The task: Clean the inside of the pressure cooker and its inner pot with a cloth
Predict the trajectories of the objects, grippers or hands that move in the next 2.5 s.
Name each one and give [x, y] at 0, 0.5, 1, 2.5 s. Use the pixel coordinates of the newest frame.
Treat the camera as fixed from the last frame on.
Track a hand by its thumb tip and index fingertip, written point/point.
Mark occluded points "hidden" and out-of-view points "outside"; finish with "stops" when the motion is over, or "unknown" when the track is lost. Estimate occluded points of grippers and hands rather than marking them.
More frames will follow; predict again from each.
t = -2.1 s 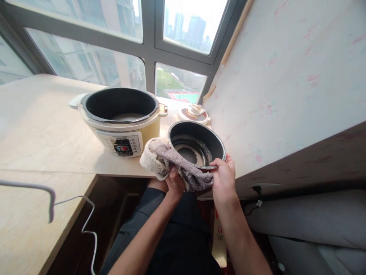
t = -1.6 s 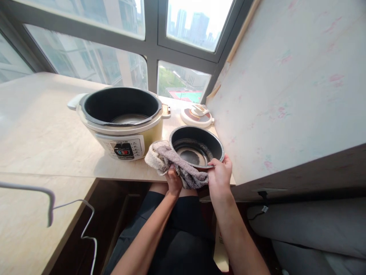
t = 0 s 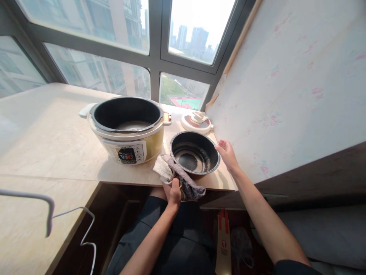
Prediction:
gray and cream cloth: [178, 176] [178, 171] [177, 166] [186, 177]
right hand: [214, 145]/[218, 140] [206, 143]/[201, 134] [212, 151]/[212, 140] unknown

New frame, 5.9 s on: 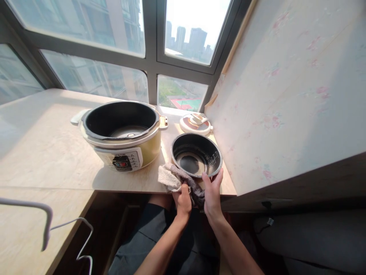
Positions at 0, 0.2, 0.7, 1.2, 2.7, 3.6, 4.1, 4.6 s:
gray and cream cloth: [180, 181] [184, 185] [214, 202] [239, 196] [230, 197] [193, 160] [196, 164] [194, 169]
left hand: [183, 180]/[184, 179] [190, 188]/[182, 183] unknown
right hand: [204, 171]/[221, 166] [203, 179]/[214, 169] [223, 208]/[213, 192] [247, 188]/[243, 188] [233, 184]/[230, 183] [185, 149]/[185, 143] [194, 159]/[190, 158] [181, 163]/[178, 159]

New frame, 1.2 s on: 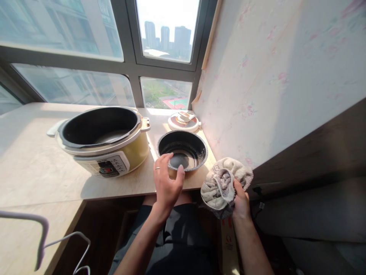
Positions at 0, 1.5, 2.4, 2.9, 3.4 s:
gray and cream cloth: [225, 186] [218, 188] [179, 157] [185, 161] [183, 166]
left hand: [181, 167]/[174, 156] [165, 157]/[156, 144] [163, 156]/[157, 147] stops
right hand: [231, 177]/[229, 177] [219, 175]/[218, 175] [170, 148]/[171, 142] [183, 157]/[179, 156] [169, 162]/[167, 159]

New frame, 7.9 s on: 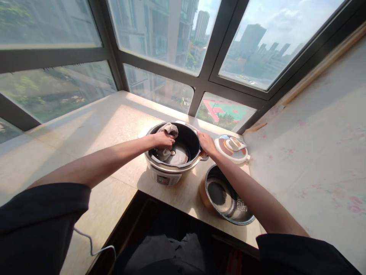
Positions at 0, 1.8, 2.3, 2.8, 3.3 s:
gray and cream cloth: [167, 138] [184, 151] [170, 152] [172, 157] [161, 117]
left hand: [166, 148]/[168, 150] [193, 152]/[193, 153] [162, 154]/[166, 157] [178, 162]/[178, 164] [157, 120]/[161, 117]

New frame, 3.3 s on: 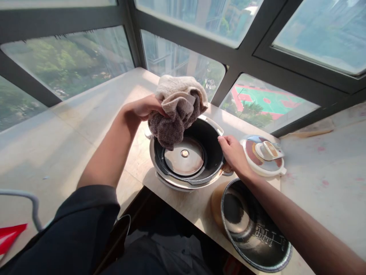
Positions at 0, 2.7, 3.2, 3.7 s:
gray and cream cloth: [177, 108] hidden [144, 119] [170, 202]

